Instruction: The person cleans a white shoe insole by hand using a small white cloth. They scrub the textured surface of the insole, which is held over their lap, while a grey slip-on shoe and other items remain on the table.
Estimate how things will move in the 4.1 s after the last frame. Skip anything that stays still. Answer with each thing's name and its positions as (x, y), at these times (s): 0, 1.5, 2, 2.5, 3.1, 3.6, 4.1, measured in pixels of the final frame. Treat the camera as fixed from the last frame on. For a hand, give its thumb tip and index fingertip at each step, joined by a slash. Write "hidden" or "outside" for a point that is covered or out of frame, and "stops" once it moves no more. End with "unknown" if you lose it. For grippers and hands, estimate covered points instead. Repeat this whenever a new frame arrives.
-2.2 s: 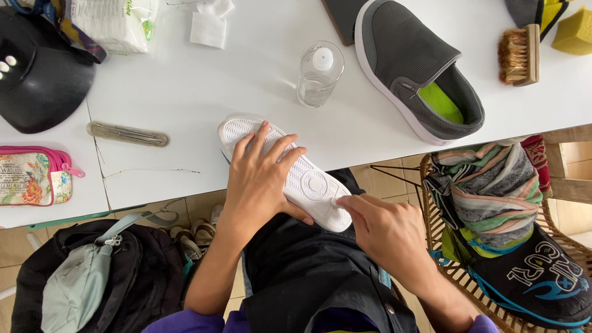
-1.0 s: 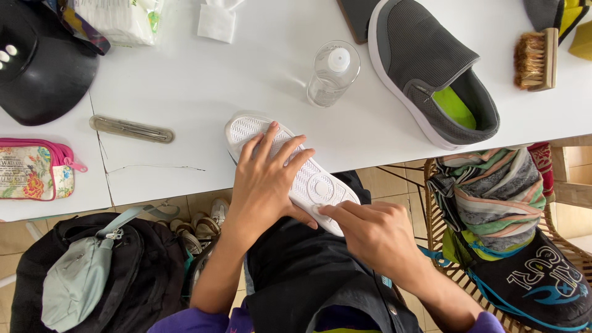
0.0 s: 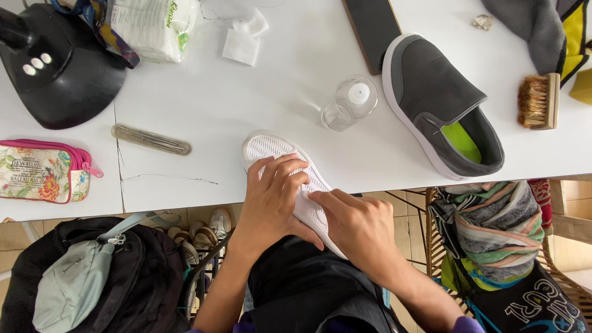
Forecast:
grey slip-on shoe with white textured sole: (302, 193) (323, 223) stops
small white cloth wad: (306, 195) (321, 145) (308, 136) (312, 140) (310, 145) (314, 158) (322, 159)
clear plastic bottle with white cap: (349, 104) (349, 104) (348, 113) (374, 136) (364, 133) (366, 119) (365, 117)
thin metal pick tool: hidden (336, 151) (343, 161) stops
left hand: (326, 253)/(304, 180) (325, 151)/(328, 141) (311, 144)/(310, 132) (311, 146)/(312, 134) (321, 156)/(309, 140) (321, 164)/(322, 157) (327, 165)/(320, 141)
right hand: (333, 199)/(313, 198) (347, 155)/(339, 151) (328, 130)/(362, 80) (347, 141)/(333, 135) (345, 150)/(326, 129) (345, 133)/(387, 90) (342, 160)/(346, 162)

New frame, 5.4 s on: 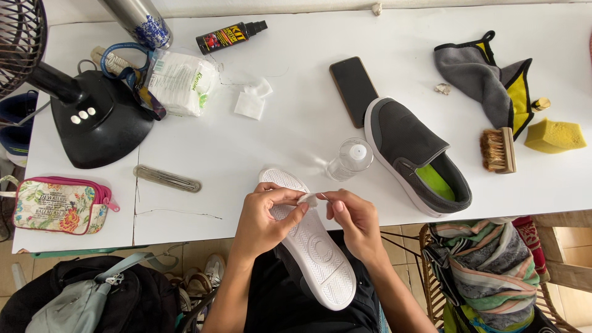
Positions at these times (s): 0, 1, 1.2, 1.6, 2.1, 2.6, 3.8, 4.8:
grey slip-on shoe with white textured sole: (310, 240) (310, 240) (310, 240) (310, 240) (305, 239) (275, 237) (261, 237) (262, 238)
small white cloth wad: (308, 199) (308, 203) (310, 208) (313, 212) (306, 222) (289, 219) (289, 224) (286, 225)
left hand: (308, 207)/(306, 198) (305, 210)/(306, 206) (309, 215)/(308, 209) (310, 212)/(307, 207) (283, 186)/(290, 186) (274, 204)/(283, 176) (269, 207)/(279, 180) (269, 206)/(278, 180)
right hand: (336, 199)/(317, 194) (311, 215)/(307, 201) (318, 212)/(309, 213) (313, 210)/(309, 205) (304, 222)/(302, 216) (286, 220)/(286, 213) (285, 228)/(285, 219) (285, 227)/(284, 220)

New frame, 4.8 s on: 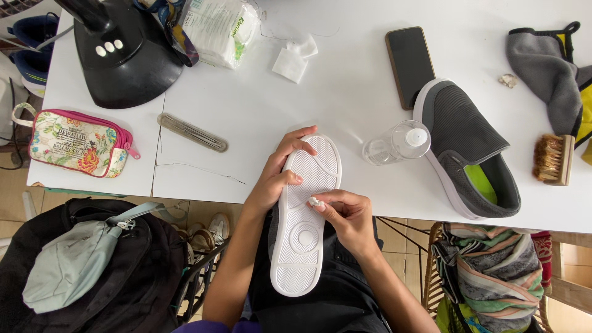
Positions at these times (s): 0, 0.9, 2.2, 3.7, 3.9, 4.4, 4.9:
grey slip-on shoe with white textured sole: (304, 216) (307, 218) (322, 225) (326, 221) (324, 220) (327, 220) (340, 225)
small white cloth wad: (314, 202) (302, 220) (314, 227) (318, 224) (314, 223) (342, 208) (358, 208)
left hand: (301, 179)/(314, 153) (294, 178)/(315, 190) (312, 190)/(333, 202) (314, 186)/(336, 199) (313, 186)/(334, 198) (315, 187)/(337, 200) (338, 192)/(347, 203)
right hand: (313, 204)/(312, 196) (328, 216)/(306, 220) (335, 232)/(319, 227) (339, 233)/(320, 225) (333, 230)/(316, 223) (373, 214)/(345, 211) (381, 217)/(368, 213)

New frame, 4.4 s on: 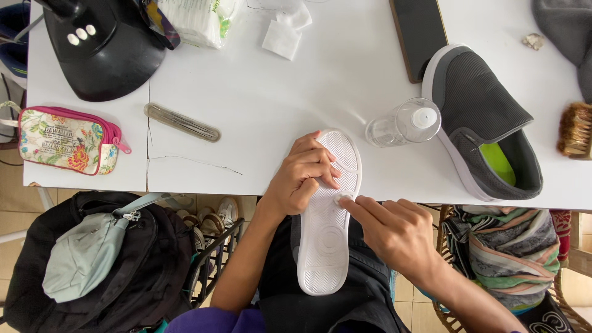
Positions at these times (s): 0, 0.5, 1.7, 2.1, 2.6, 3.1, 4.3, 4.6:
grey slip-on shoe with white textured sole: (327, 212) (340, 216) (352, 218) (360, 217) stops
small white cloth wad: (341, 199) (360, 196) (368, 194) (374, 192) (377, 205) (377, 226) (366, 241) (361, 253)
left hand: (312, 176)/(337, 189) (337, 181)/(348, 192) (344, 181)/(352, 194) (353, 183)/(359, 195) (356, 183)/(361, 195) (354, 183)/(358, 197) (349, 186)/(357, 197) (348, 185)/(354, 198)
right hand: (375, 204)/(345, 202) (385, 205)/(371, 201) (382, 199)/(376, 202) (387, 199)/(381, 201) (392, 213)/(385, 213) (391, 230)/(384, 228) (377, 246)/(367, 244) (375, 258)/(364, 255)

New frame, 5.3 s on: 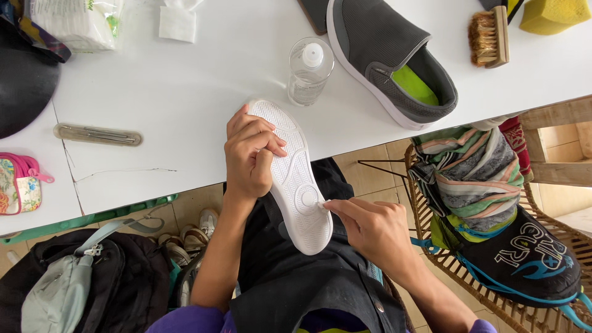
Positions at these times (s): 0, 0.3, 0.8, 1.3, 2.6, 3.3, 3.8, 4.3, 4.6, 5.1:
grey slip-on shoe with white textured sole: (293, 177) (292, 173) (292, 173) (288, 175) (218, 140) (268, 211) (271, 201) (271, 195) (271, 191) (273, 187)
small white cloth wad: (322, 205) (324, 196) (329, 207) (320, 214) (269, 192) (268, 199) (252, 178) (252, 173) (250, 171) (289, 152)
left hand: (268, 148)/(283, 161) (264, 146)/(279, 159) (265, 147)/(279, 160) (260, 146)/(275, 161) (217, 191)/(151, 159) (234, 157)/(266, 136) (247, 143)/(271, 130) (246, 140)/(270, 129) (246, 136)/(268, 126) (250, 135)/(272, 125)
right hand: (336, 206)/(328, 207) (339, 198)/(332, 200) (343, 209)/(335, 207) (331, 213)/(323, 214) (275, 194)/(269, 191) (276, 197)/(271, 199) (291, 179)/(264, 181) (292, 176)/(262, 176) (291, 172)/(259, 173) (317, 161)/(296, 157)

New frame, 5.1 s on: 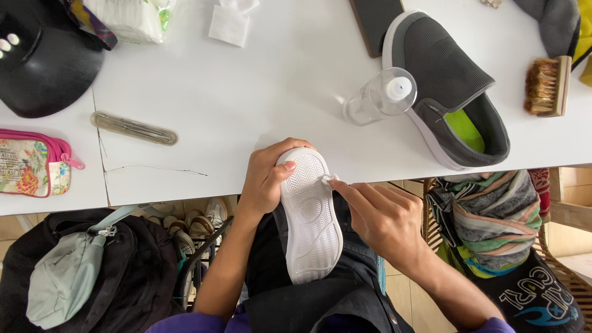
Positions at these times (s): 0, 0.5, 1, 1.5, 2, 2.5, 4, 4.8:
small white cloth wad: (328, 179) (330, 184) (337, 223) (317, 249) (303, 255) (322, 203) (325, 218) (316, 193)
left hand: (295, 160)/(314, 149) (299, 161)/(317, 150) (296, 165)/(313, 158) (294, 166)/(311, 157) (292, 165)/(310, 156) (293, 162)/(313, 151) (290, 168)/(310, 153) (325, 215)/(315, 190)
right hand: (355, 193)/(335, 186) (359, 196)/(340, 191) (358, 235)/(342, 226) (345, 255)/(322, 251) (316, 256)/(308, 254) (342, 210)/(331, 208) (340, 216)/(328, 219) (323, 193)/(321, 190)

